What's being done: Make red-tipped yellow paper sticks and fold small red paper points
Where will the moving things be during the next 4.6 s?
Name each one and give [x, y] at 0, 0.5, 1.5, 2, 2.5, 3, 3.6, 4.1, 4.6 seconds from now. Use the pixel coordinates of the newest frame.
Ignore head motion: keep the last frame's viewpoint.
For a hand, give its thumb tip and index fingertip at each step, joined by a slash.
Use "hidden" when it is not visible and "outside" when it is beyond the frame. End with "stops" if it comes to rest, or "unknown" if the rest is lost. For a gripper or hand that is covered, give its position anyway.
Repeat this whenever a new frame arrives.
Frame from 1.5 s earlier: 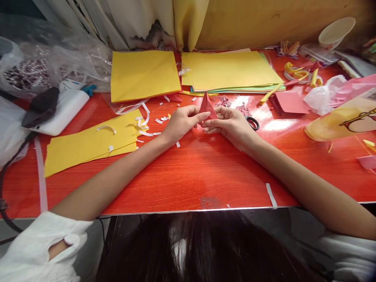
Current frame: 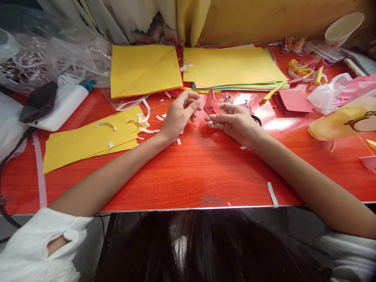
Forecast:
small folded red paper point: [211, 104] [211, 104] [207, 106] [204, 102] [206, 102] [208, 105] [208, 106] stops
left hand: [204, 101]/[204, 105] [203, 104]/[201, 108] [209, 103]/[201, 116] [203, 98]/[199, 112] [210, 107]/[203, 117] [211, 110]/[204, 120] [211, 111]/[205, 121] [210, 113]/[205, 122] [211, 109]/[205, 122]
right hand: [211, 117]/[212, 111] [210, 118]/[212, 111] [218, 101]/[214, 109] [214, 114]/[211, 110] [214, 112]/[212, 115] [212, 112]/[213, 103] [209, 114]/[212, 106] [208, 116]/[214, 124] [209, 114]/[214, 125]

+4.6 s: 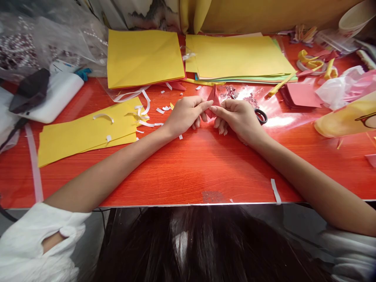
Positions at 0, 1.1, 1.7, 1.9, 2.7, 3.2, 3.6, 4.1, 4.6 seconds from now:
small folded red paper point: [213, 100] [211, 100] [213, 95] [215, 96] [208, 101] [207, 100] [207, 108] [208, 114] [207, 108]
left hand: [216, 101]/[208, 115] [213, 101]/[206, 114] [213, 103]/[206, 112] [215, 104]/[206, 113] [217, 105]/[204, 114] [214, 102]/[204, 114] [218, 101]/[202, 113] [217, 97]/[203, 109] [219, 108]/[206, 115]
right hand: [213, 106]/[218, 119] [211, 110]/[213, 118] [209, 112]/[213, 118] [208, 113]/[214, 118] [205, 120]/[209, 122] [209, 110]/[212, 121] [208, 115]/[213, 124] [205, 123]/[216, 127] [205, 122]/[207, 124]

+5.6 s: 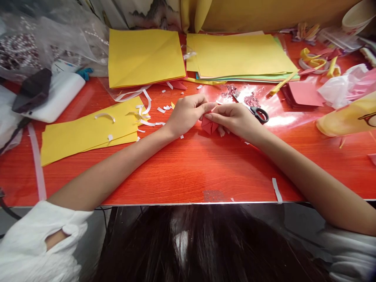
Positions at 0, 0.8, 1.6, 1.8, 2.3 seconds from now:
small folded red paper point: [210, 122] [209, 105] [209, 106] [209, 106] [214, 103]
left hand: [217, 103]/[205, 114] [216, 103]/[207, 106] [215, 104]/[207, 108] [216, 103]/[208, 108] [215, 101]/[217, 100]
right hand: [206, 115]/[210, 127] [218, 98]/[218, 106] [213, 111]/[217, 109] [212, 112]/[216, 109] [210, 112]/[216, 105]

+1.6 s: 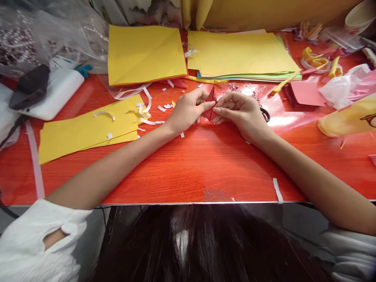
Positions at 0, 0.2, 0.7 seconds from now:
left hand: [216, 103]/[209, 106] [218, 101]/[209, 107] [217, 100]/[219, 98]

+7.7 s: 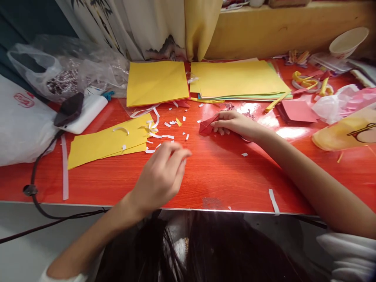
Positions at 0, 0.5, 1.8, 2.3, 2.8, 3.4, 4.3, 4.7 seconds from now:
small folded red paper point: [207, 125] [204, 123] [201, 130] [205, 133] [204, 131] [203, 131] [202, 127] [203, 128]
left hand: [191, 156]/[195, 150] [206, 127]/[205, 127] [201, 126]/[203, 125] [207, 130]/[202, 130] [202, 129]/[203, 126] [203, 128]/[205, 127] [204, 128]/[203, 125] [201, 126]/[208, 120]
right hand: [212, 125]/[215, 129] [208, 123]/[206, 124] [208, 130]/[208, 126] [208, 130]/[210, 129] [206, 124]/[206, 130] [204, 126]/[206, 132] [208, 124]/[208, 125] [212, 125]/[210, 122]

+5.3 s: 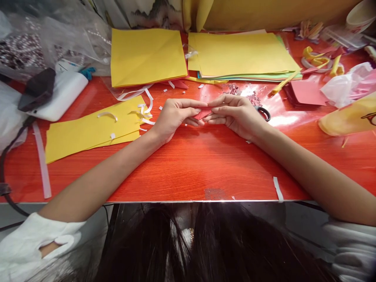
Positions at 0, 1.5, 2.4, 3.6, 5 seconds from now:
small folded red paper point: [203, 114] [201, 120] [207, 120] [207, 122] [203, 117]
left hand: [198, 110]/[208, 105] [199, 114]/[206, 115] [207, 118]/[203, 130] [206, 121]/[204, 129] [208, 120]/[202, 123]
right hand: [213, 111]/[210, 106] [206, 113]/[209, 124] [207, 109]/[211, 118] [208, 110]/[210, 115] [199, 132]/[201, 140]

